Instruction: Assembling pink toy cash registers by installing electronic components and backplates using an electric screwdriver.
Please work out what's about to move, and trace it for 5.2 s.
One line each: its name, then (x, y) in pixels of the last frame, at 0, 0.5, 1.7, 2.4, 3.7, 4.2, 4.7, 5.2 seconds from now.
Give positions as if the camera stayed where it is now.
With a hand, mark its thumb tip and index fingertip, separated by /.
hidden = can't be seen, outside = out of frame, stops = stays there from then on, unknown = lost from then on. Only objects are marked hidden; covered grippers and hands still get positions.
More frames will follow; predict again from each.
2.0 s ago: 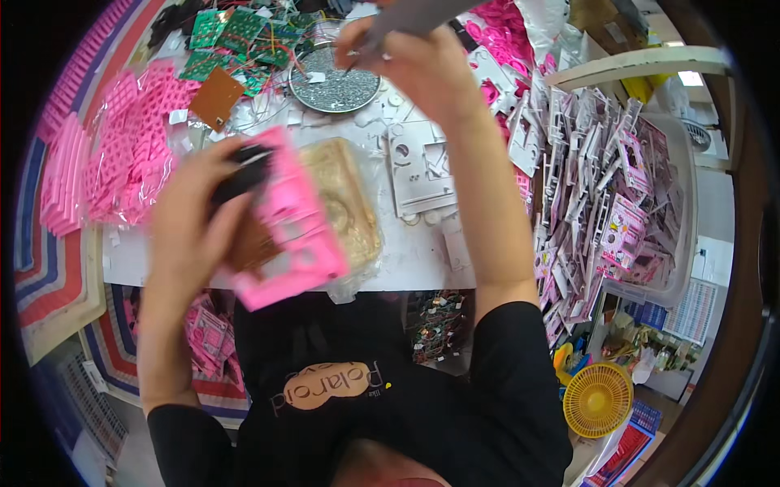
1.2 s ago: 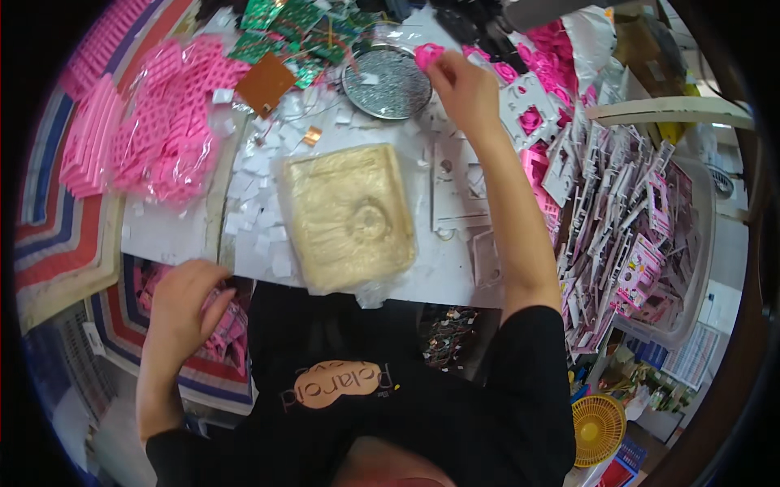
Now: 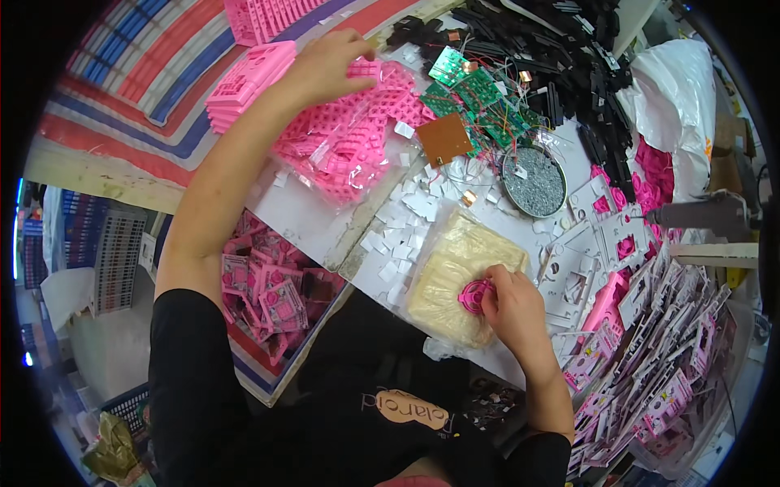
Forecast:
pink button keypad: (363, 73) (386, 93) (376, 126) stops
pink plastic housing panel: hidden hidden (274, 23) (459, 215) (492, 254) (483, 253) (481, 253) (488, 250)
Hello Kitty printed faceplate: (568, 274) (568, 274) (561, 287) (573, 246) (475, 265) (472, 262) (464, 261) (472, 261)
left hand: (369, 79)/(370, 56) (403, 117)/(399, 94) (232, 38)/(237, 35) (454, 308)/(467, 256) (456, 269)/(429, 195) (454, 263)/(428, 201) (450, 265)/(427, 207) (433, 251)/(419, 206)
right hand: (491, 293)/(492, 279) (497, 291)/(504, 267) (577, 302)/(591, 293) (488, 260)/(545, 215) (485, 302)/(512, 252) (484, 304)/(510, 255) (469, 306)/(501, 255) (480, 334)/(512, 248)

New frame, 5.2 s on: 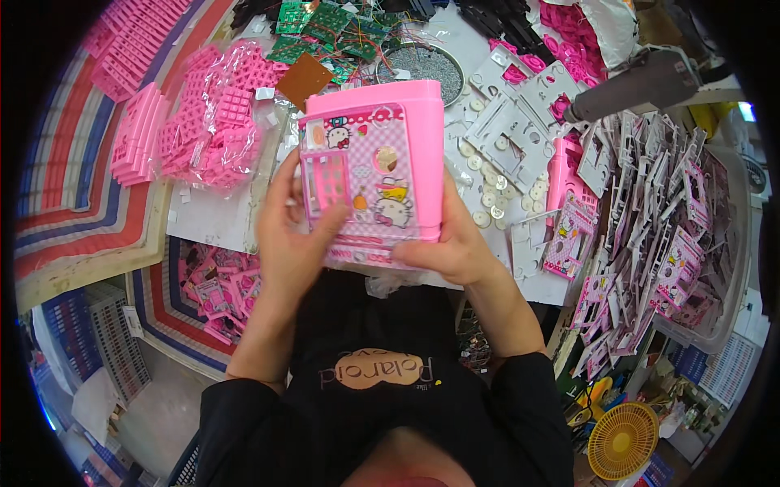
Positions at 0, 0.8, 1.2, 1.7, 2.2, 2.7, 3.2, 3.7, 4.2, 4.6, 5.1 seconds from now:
pink plastic housing panel: (378, 164) (355, 172) (366, 174) (362, 160) (387, 132) (377, 206) (382, 195) stops
Hello Kitty printed faceplate: (357, 183) (350, 184) (357, 188) (357, 175) (376, 157) (377, 197) (387, 181) (383, 182) (383, 182) hidden hidden
small white plastic disc: hidden hidden hidden hidden hidden hidden hidden (485, 198) (469, 202) (399, 215) hidden
left hand: (319, 191)/(290, 156) (262, 124)/(294, 129) (278, 168)/(312, 185) (276, 96)/(315, 102) (315, 164)/(314, 150) (310, 208)/(342, 186) (373, 246)/(387, 222) (362, 247)/(380, 226) (362, 248)/(379, 227) (371, 248)/(381, 228) (387, 151)/(390, 132)
right hand: (392, 255)/(400, 150) (397, 249)/(395, 183) (396, 257)/(393, 194) (397, 242)/(394, 177) (423, 196)/(411, 174) (434, 205)/(411, 172) (424, 200)/(416, 169) (499, 197)/(496, 183) (474, 203)/(475, 193) (408, 208)/(411, 198) (410, 209)/(414, 200)

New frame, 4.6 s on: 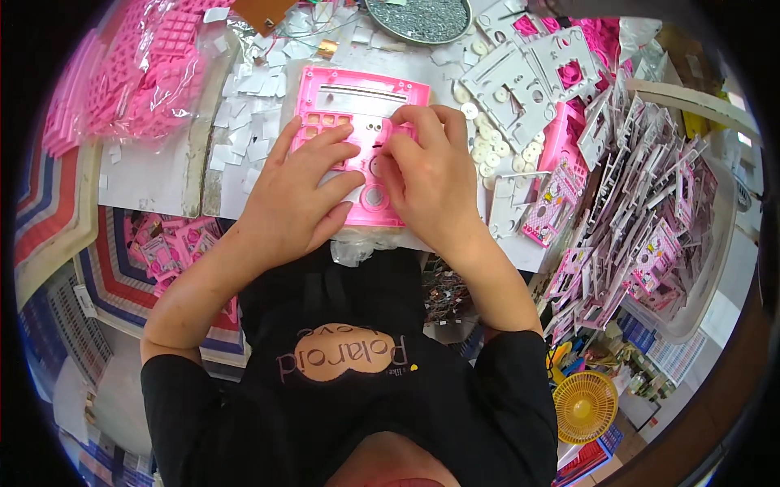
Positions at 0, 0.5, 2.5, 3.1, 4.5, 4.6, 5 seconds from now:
grey electric screwdriver: (666, 88) (666, 88) (555, 184) (556, 137) (653, 15) stops
pink button keypad: (177, 37) (177, 37) (177, 37) (177, 37) (306, 210) (315, 226) (330, 150)
left hand: (339, 204)/(353, 180) (375, 85)/(384, 62) (362, 201)/(371, 179) (356, 184)/(364, 167) (303, 218)/(283, 206) (314, 232)/(299, 202) (241, 198)/(230, 168)
right hand: (389, 158)/(393, 146) (389, 158)/(395, 149) (420, 165)/(434, 125) (442, 153)/(433, 95) (339, 222)/(329, 194) (341, 230)/(334, 212) (327, 140)/(329, 123)

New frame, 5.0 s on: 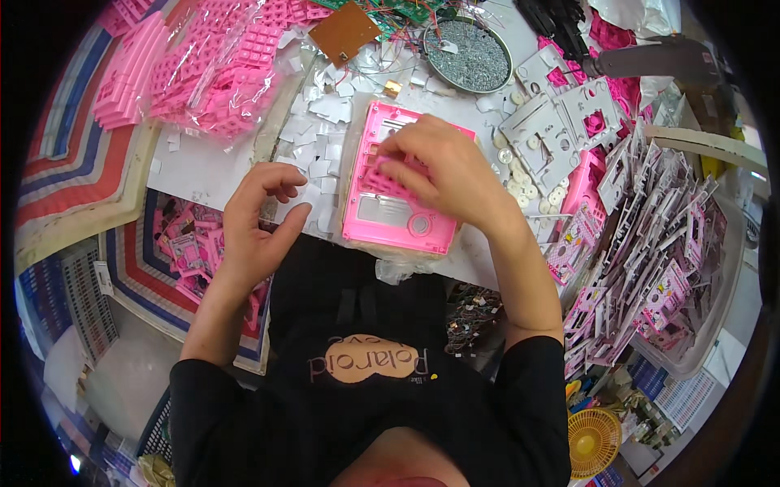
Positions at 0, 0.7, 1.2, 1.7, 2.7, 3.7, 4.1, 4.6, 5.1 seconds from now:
brown circuit board with wires: (345, 33) (345, 33) (344, 32) outside (286, 135) (267, 154) (274, 175) (284, 208) (417, 344)
left hand: (301, 208)/(297, 179) (304, 203)/(304, 184) (319, 39)/(309, 25) outside (276, 145)/(281, 128) (257, 167)/(253, 136) (248, 183)/(272, 135) (276, 213)/(294, 195) (381, 341)/(401, 324)
right hand: (387, 168)/(389, 153) (383, 156)/(384, 134) (368, 259)/(373, 173) (391, 231)/(393, 173) (411, 163)/(409, 150) (381, 180)/(379, 169) (350, 144)/(337, 133) (458, 302)/(443, 274) (406, 357)/(380, 275)

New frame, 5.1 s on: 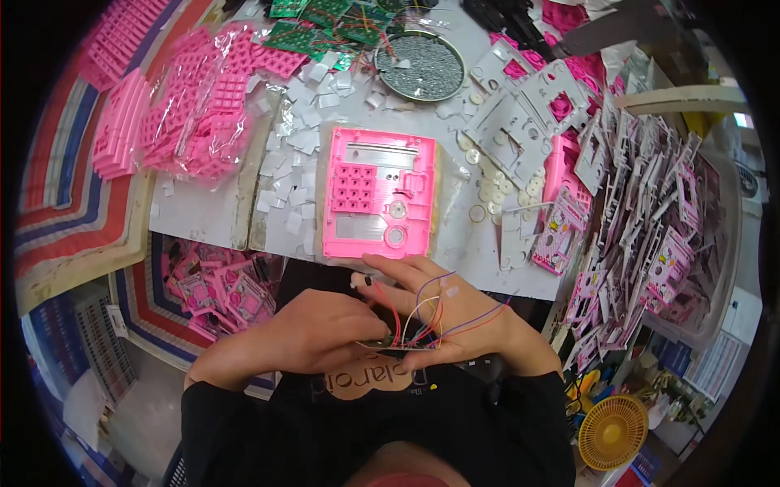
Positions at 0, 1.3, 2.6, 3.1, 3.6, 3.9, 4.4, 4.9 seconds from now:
grey electric screwdriver: (609, 33) (609, 33) (609, 33) (609, 33) (609, 33) (609, 33) (572, 91) (519, 217)
brown circuit board with wires: (400, 347) (358, 188) (356, 183) (363, 184) (356, 189) stops
left hand: (370, 349)/(385, 330) (343, 306)/(333, 232) (345, 263)/(350, 208) (349, 204)/(357, 176) (428, 72)/(424, 71) (423, 62)/(413, 61) (379, 220)/(375, 211) (373, 244)/(368, 236)
right hand: (394, 362)/(356, 285) (360, 186)/(354, 160) (367, 234)/(363, 194) (370, 249)/(365, 208) (364, 246)/(361, 208) (396, 225)/(388, 185) (519, 125)/(486, 77) (447, 291)/(443, 226)

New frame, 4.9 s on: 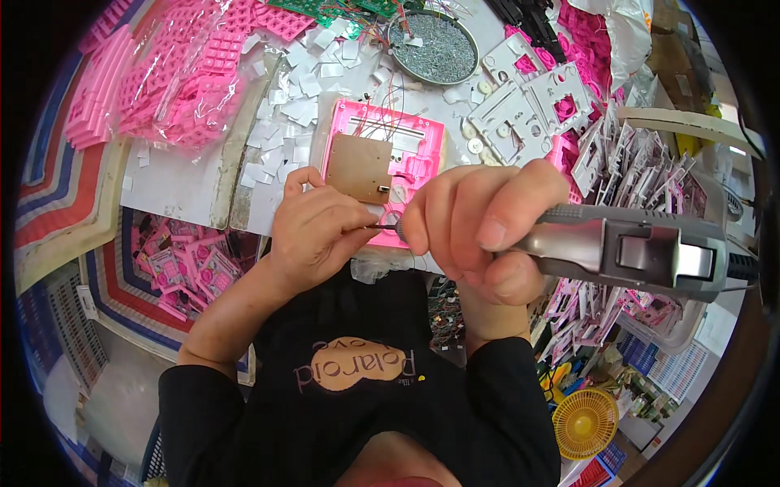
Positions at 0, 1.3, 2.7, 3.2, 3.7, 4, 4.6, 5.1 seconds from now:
grey electric screwdriver: (597, 246) (577, 195) (483, 214) (544, 204) (482, 99) (463, 95) (610, 45) (610, 45)
left hand: (371, 230)/(370, 222) (365, 200)/(371, 191) (332, 142)/(330, 136) (345, 211)/(340, 205) (350, 240)/(341, 220) (353, 242)/(345, 226) (330, 211)/(333, 198) (344, 200)/(336, 188)
right hand: (496, 304)/(499, 234) (457, 233)/(468, 158) (340, 201)/(356, 181) (379, 213)/(402, 158) (337, 117)/(351, 98) (318, 123)/(330, 115) (383, 192)/(377, 143) (361, 192)/(353, 181)

